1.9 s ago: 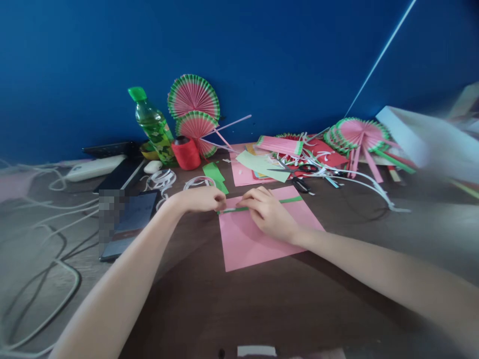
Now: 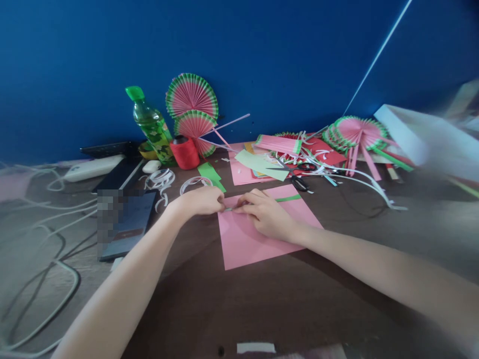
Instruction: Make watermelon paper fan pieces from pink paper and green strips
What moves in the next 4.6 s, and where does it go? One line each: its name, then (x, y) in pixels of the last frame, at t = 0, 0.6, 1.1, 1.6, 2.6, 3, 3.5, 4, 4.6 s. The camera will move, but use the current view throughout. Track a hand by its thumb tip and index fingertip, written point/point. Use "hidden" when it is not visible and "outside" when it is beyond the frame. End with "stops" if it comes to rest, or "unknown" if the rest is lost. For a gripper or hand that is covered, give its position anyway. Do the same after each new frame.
left hand: (222, 210)/(219, 213) (225, 207)/(220, 210) (228, 207)/(229, 213) (233, 205)/(233, 209) (231, 210)/(227, 211) (234, 210)/(230, 210) (235, 209)/(230, 209) (231, 202)/(230, 200) (239, 209)/(240, 213)
right hand: (247, 210)/(233, 214) (245, 207)/(238, 206) (244, 209)/(238, 210) (246, 207)/(242, 212) stops

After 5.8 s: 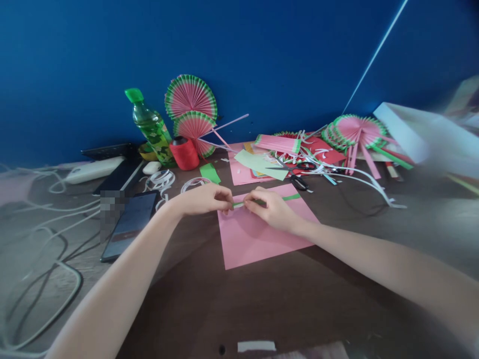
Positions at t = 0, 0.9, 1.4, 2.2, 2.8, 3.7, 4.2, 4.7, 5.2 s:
left hand: (231, 210)/(230, 213) (234, 203)/(237, 203) (235, 206)/(236, 204) (233, 206)/(234, 206) (236, 207)/(233, 207) (235, 205)/(238, 206) (239, 202)/(239, 204) (236, 204)/(234, 212) (221, 209)/(219, 214)
right hand: (246, 203)/(245, 209) (247, 202)/(245, 208) (247, 201)/(245, 207) (246, 204)/(243, 209) (246, 208)/(244, 213) (246, 203)/(246, 207) (247, 202)/(248, 207) (246, 203)/(246, 208) (258, 187)/(252, 192)

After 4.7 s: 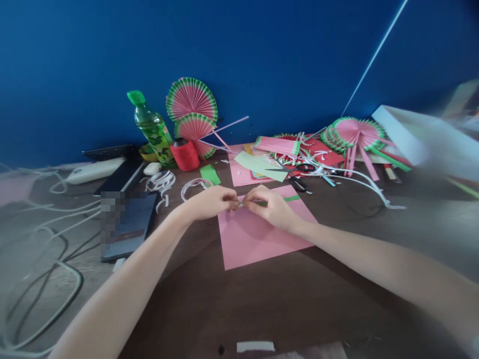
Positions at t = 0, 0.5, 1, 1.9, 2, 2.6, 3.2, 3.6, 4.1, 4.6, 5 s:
white tape roll: (196, 186) (196, 186) (196, 186) (196, 186) (196, 186) (204, 188) (241, 169) (238, 172) (241, 178) (245, 178) (227, 171)
left hand: (236, 205)/(234, 213) (221, 210)/(219, 215) (223, 210)/(221, 216) (222, 210)/(212, 218) (221, 211)/(210, 216) (206, 197)/(201, 197) (239, 183)/(235, 179) (248, 186)/(244, 183) (242, 189)/(241, 180) (247, 192)/(247, 190) (235, 181)/(235, 176)
right hand: (246, 204)/(246, 209) (258, 188)/(252, 194) (255, 192)/(248, 195) (250, 207)/(243, 217) (251, 206)/(243, 215) (253, 204)/(243, 209) (259, 189)/(252, 171) (255, 195)/(238, 172) (253, 194)/(246, 188) (256, 178)/(255, 180) (303, 166)/(291, 165)

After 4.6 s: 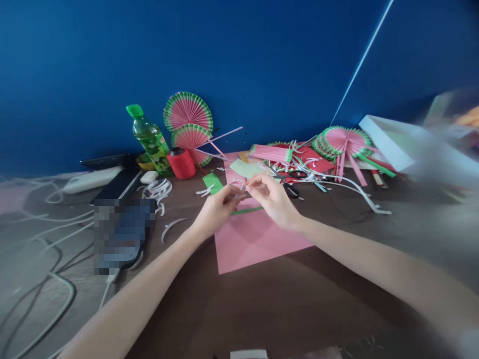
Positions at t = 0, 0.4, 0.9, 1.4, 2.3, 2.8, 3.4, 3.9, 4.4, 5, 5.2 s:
white tape roll: (237, 187) (221, 181) (221, 180) (220, 179) (221, 183) (236, 195) (221, 188) (225, 194) stops
scissors with red and black handles: (283, 177) (283, 177) (281, 173) (279, 166) (263, 170) (255, 176) (264, 177) (266, 198) stops
left hand: (241, 200)/(241, 198) (230, 190)/(229, 185) (228, 190)/(225, 182) (226, 188)/(223, 179) (231, 194)/(229, 181) (242, 199)/(244, 192) (230, 192)/(230, 189) (232, 198)/(233, 194) stops
right hand: (249, 187)/(249, 189) (295, 173)/(284, 173) (302, 175)/(291, 171) (280, 171)/(276, 169) (258, 185)/(258, 177) (246, 192)/(246, 189) (261, 186)/(260, 190) (272, 209)/(269, 209) (271, 212)/(268, 208) stops

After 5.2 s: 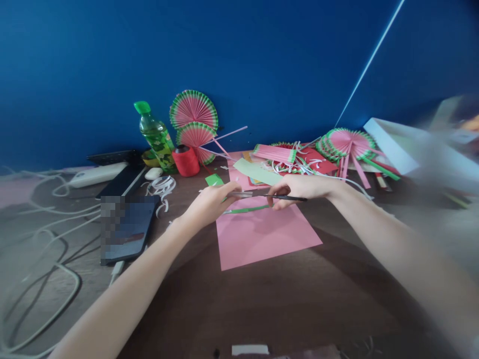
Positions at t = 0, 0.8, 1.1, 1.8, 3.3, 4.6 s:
white tape roll: (231, 193) (232, 194) (232, 194) (232, 194) (239, 186) (236, 179)
scissors with red and black handles: (267, 195) (268, 196) (269, 196) (269, 197) (277, 191) (286, 170)
left hand: (236, 197)/(238, 194) (237, 198)/(239, 195) (238, 198)/(240, 195) (239, 198)/(239, 196) (240, 195)/(246, 178) (242, 189)/(240, 179)
right hand: (274, 212)/(272, 208) (274, 211)/(273, 206) (276, 213)/(274, 207) (275, 212)/(274, 208) (286, 206)/(271, 200) (292, 174)/(291, 167)

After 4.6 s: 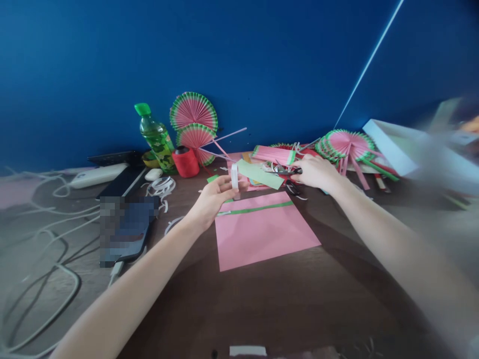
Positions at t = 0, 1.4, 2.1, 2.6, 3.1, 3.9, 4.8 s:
white tape roll: (235, 181) (245, 190) (240, 199) (238, 187) (236, 185) (233, 185) (231, 183)
left hand: (241, 190)/(239, 180) (251, 193)/(245, 199) (240, 186)/(244, 196) (243, 187)/(244, 185) (248, 191)/(246, 183) (242, 192)/(242, 174) (236, 191)/(241, 173)
right hand: (291, 175)/(291, 168) (248, 186)/(250, 186) (245, 193)/(246, 196) (251, 187)/(251, 188) (251, 188)/(253, 188) (250, 190)/(250, 189) (249, 195)/(247, 196)

